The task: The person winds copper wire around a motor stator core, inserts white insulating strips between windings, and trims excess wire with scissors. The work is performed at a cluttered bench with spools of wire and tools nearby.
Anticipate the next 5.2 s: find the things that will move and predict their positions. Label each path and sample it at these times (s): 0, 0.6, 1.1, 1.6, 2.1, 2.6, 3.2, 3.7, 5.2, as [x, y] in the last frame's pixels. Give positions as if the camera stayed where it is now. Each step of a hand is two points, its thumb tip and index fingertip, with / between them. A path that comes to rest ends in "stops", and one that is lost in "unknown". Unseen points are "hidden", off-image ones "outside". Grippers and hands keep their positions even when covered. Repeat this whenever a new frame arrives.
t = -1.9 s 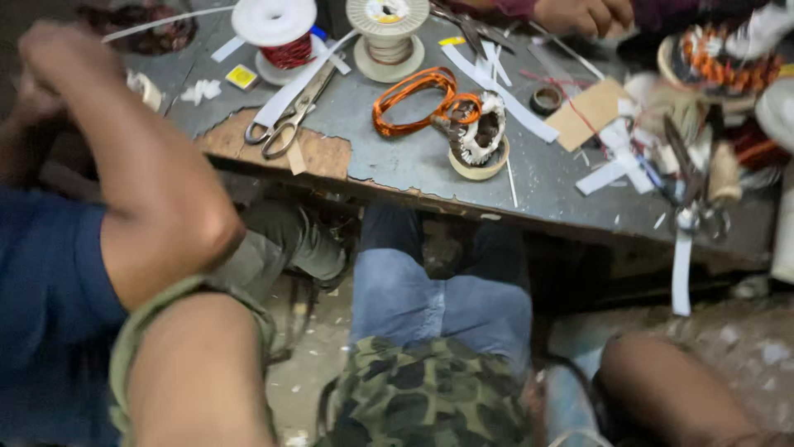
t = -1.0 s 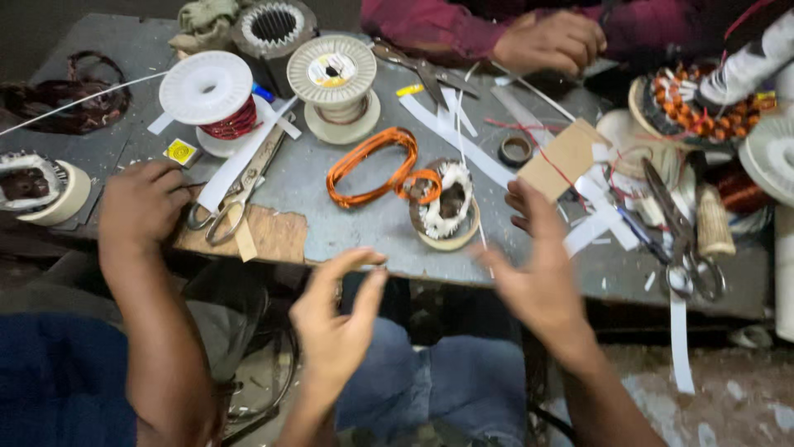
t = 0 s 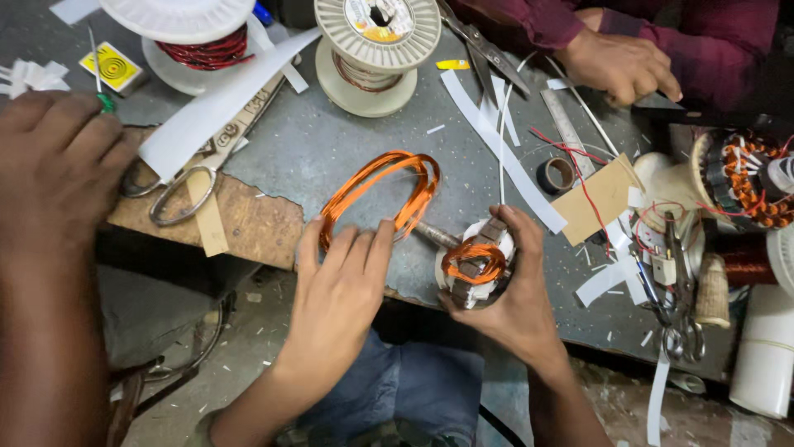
motor stator core with shaft and white insulation: [479, 261] [471, 268] [477, 274] [505, 279] stops
small copper wire coil: [474, 262] [465, 271] [470, 275] [502, 280] stops
large oval copper wire coil: [378, 199] [396, 230] stops
dark metal scissors: [677, 298] [677, 298] [677, 298] [677, 298] [677, 298] [679, 309] [694, 343] [614, 441] [534, 409]
white insulating strip: [602, 283] [602, 283] [602, 283] [602, 283] [602, 283] [574, 356] [565, 339] [581, 348] [601, 300]
beige masking tape roll: [457, 273] hidden hidden [500, 297] stops
left hand: [370, 273]/[387, 213] [426, 296]/[443, 275] [424, 300]/[442, 283] [546, 397]/[578, 389] [582, 385]/[612, 354] [549, 370]/[556, 347] [537, 354]/[538, 332] [556, 362]/[553, 338] [569, 349]/[561, 315]
right hand: [442, 300]/[507, 208] [482, 301]/[493, 292] [480, 309]/[494, 294] [726, 367]/[730, 334] [746, 389]/[757, 365] [698, 371]/[724, 350] [694, 401]/[735, 366] outside/[601, 427] outside/[528, 379]

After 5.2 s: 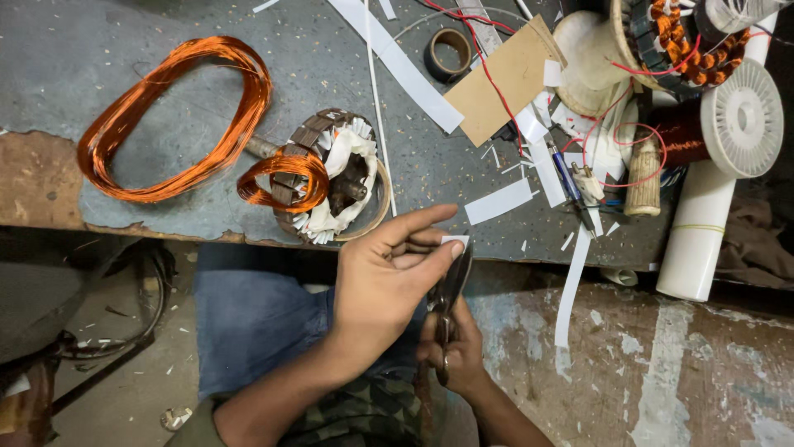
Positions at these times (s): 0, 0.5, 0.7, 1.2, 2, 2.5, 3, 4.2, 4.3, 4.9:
motor stator core with shaft and white insulation: [328, 174] [328, 174] [328, 174] [328, 174] [328, 174] [328, 174] [339, 129] [343, 139] [341, 138] [330, 134]
small copper wire coil: [283, 181] [283, 181] [283, 181] [283, 181] [283, 181] [283, 181] [282, 131] [290, 141] [289, 140] [271, 136]
dark metal scissors: [448, 304] [450, 297] [492, 274] [497, 159] [509, 157] [509, 157] [509, 157] hidden hidden hidden
small white insulation piece: [455, 242] [459, 236] [453, 240] [429, 259] [414, 273] [384, 243] [360, 170] [385, 178] [383, 177] [365, 169]
left hand: [453, 250]/[451, 208] [457, 254]/[456, 214] [452, 253]/[456, 225] [410, 260]/[424, 237] [379, 283]/[375, 233] [351, 251]/[337, 228] [308, 194]/[305, 154] [307, 180]/[306, 152] [307, 179]/[305, 152] [305, 180]/[302, 146]
right hand: [419, 345]/[440, 277] [418, 332]/[440, 272] [455, 326]/[485, 250] [522, 204]/[528, 152] [429, 276]/[438, 255] [413, 245]/[417, 233] [383, 172]/[372, 157] [407, 181]/[392, 154] [406, 179]/[391, 153] [386, 164]/[368, 143]

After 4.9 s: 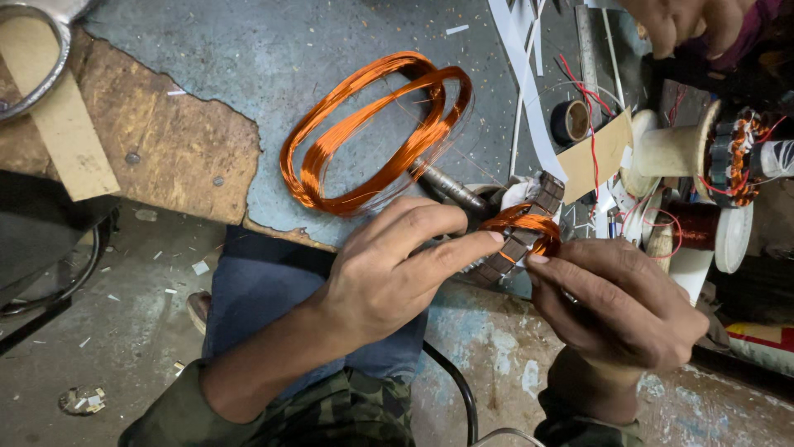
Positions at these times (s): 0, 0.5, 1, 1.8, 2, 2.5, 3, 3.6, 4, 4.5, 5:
motor stator core with shaft and white insulation: [521, 228] [519, 229] [514, 230] [504, 241] [499, 242] [495, 241] [511, 240] [504, 235] [528, 248] [547, 245] [537, 244]
small copper wire coil: [521, 236] [518, 235] [512, 239] [508, 243] [504, 244] [497, 239] [518, 248] [509, 231] [542, 244] [560, 264] [550, 263]
left hand: [464, 255]/[496, 233] [461, 249]/[493, 229] [467, 245]/[489, 237] [460, 239]/[484, 243] [461, 238]/[485, 244] [473, 242]/[488, 241] [476, 242]/[491, 242] [481, 247]/[497, 241] [493, 243]/[511, 199] [456, 271]/[453, 246] [473, 293]/[460, 224]
right hand: [537, 258]/[549, 244] [524, 257]/[542, 246] [522, 264]/[549, 256] [530, 266]/[552, 254] [531, 266]/[555, 253] [531, 257]/[550, 248] [532, 262]/[544, 264] [538, 258]/[560, 250] [553, 250]/[588, 218] [461, 287]/[618, 185] [474, 281]/[588, 173]

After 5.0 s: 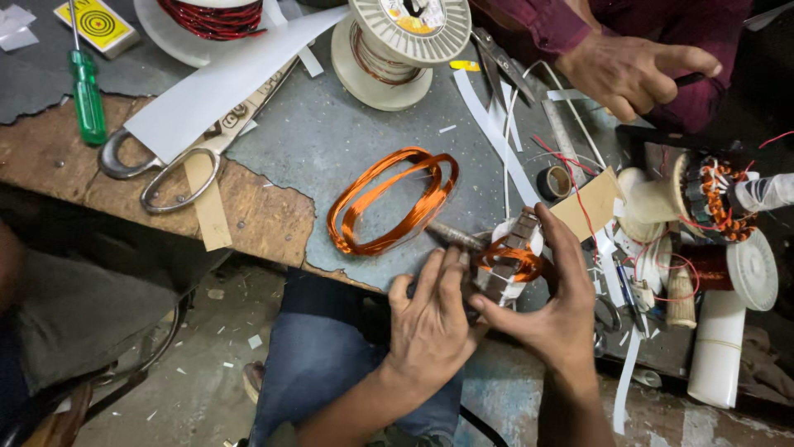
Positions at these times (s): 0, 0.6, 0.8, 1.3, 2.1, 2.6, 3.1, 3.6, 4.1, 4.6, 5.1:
small copper wire coil: [510, 262] [514, 281] [513, 284] [507, 288] [522, 284] [511, 273] [509, 277] [512, 278] [504, 284] [507, 288] [502, 284]
left hand: [480, 314]/[457, 255] [477, 313]/[478, 281] [480, 310]/[487, 275] [495, 273]/[498, 254] [490, 293]/[501, 262] [484, 291]/[501, 260] [486, 281]/[488, 260] [503, 285]/[491, 278] [502, 278]/[495, 271] stops
right hand: [477, 301]/[546, 208] [487, 338]/[546, 221] [502, 326]/[544, 259] [540, 287]/[547, 270] [520, 301]/[549, 277] [523, 295]/[531, 281] [522, 291]/[528, 284] [513, 294]/[514, 289] [510, 297]/[512, 289] [507, 311]/[504, 302] [523, 296]/[511, 285]

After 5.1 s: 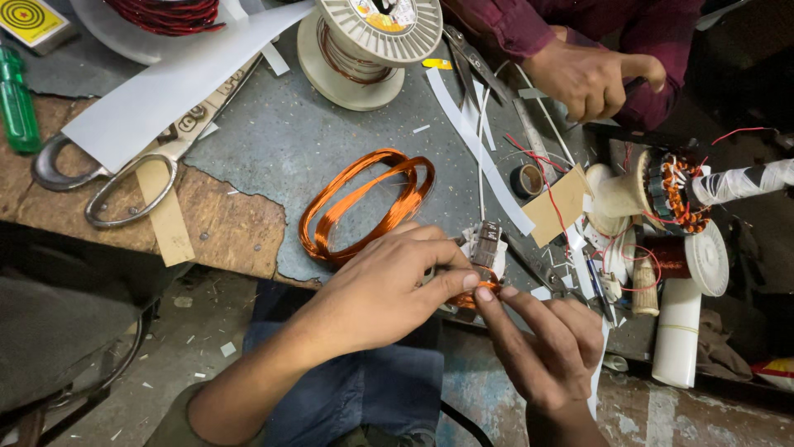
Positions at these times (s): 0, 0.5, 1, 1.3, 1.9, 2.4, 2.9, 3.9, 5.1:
motor stator core with shaft and white insulation: [484, 261] [481, 264] [490, 266] [489, 271] [489, 274] [487, 271] [483, 268] [481, 273] [495, 275]
small copper wire coil: [474, 293] [474, 305] [484, 308] [487, 307] [485, 305] [481, 304] [477, 301] [473, 311] [493, 297]
left hand: [473, 285]/[464, 276] [473, 298]/[468, 288] [472, 289]/[473, 268] [476, 293]/[479, 268] [475, 279]/[474, 255] [466, 279]/[468, 259] [468, 276]/[468, 259] [461, 273]/[457, 264] [463, 324]/[487, 293]
right hand: [495, 304]/[483, 295] [478, 328]/[473, 312] [495, 304]/[518, 281] [501, 287]/[516, 270] [507, 279]/[519, 265] [505, 277]/[519, 265] [503, 275]/[516, 265] [493, 296]/[502, 272] [489, 309]/[511, 297]

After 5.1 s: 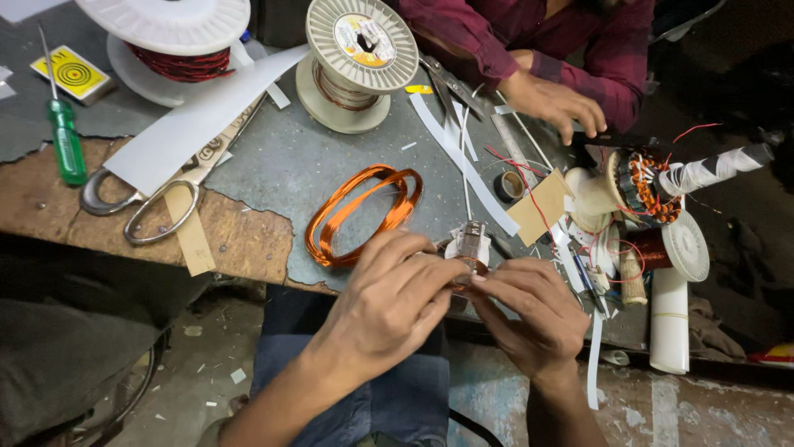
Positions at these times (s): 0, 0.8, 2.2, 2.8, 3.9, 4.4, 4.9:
motor stator core with shaft and white insulation: [468, 256] [460, 254] [460, 264] [463, 268] [454, 260] [452, 260] [463, 283]
small copper wire coil: [468, 274] [460, 266] [461, 273] [458, 287] [449, 268] [449, 273] [447, 293]
left hand: [444, 301]/[459, 269] [448, 266]/[449, 243] [442, 270]/[441, 255] [431, 278]/[443, 257] [425, 287]/[423, 264] [420, 301]/[436, 262] [500, 395]/[519, 372]
right hand: [467, 288]/[483, 273] [473, 268]/[482, 256] [474, 271]/[484, 261] [473, 288]/[484, 271] [467, 288]/[478, 264] [461, 292]/[470, 268] [589, 357]/[601, 322]

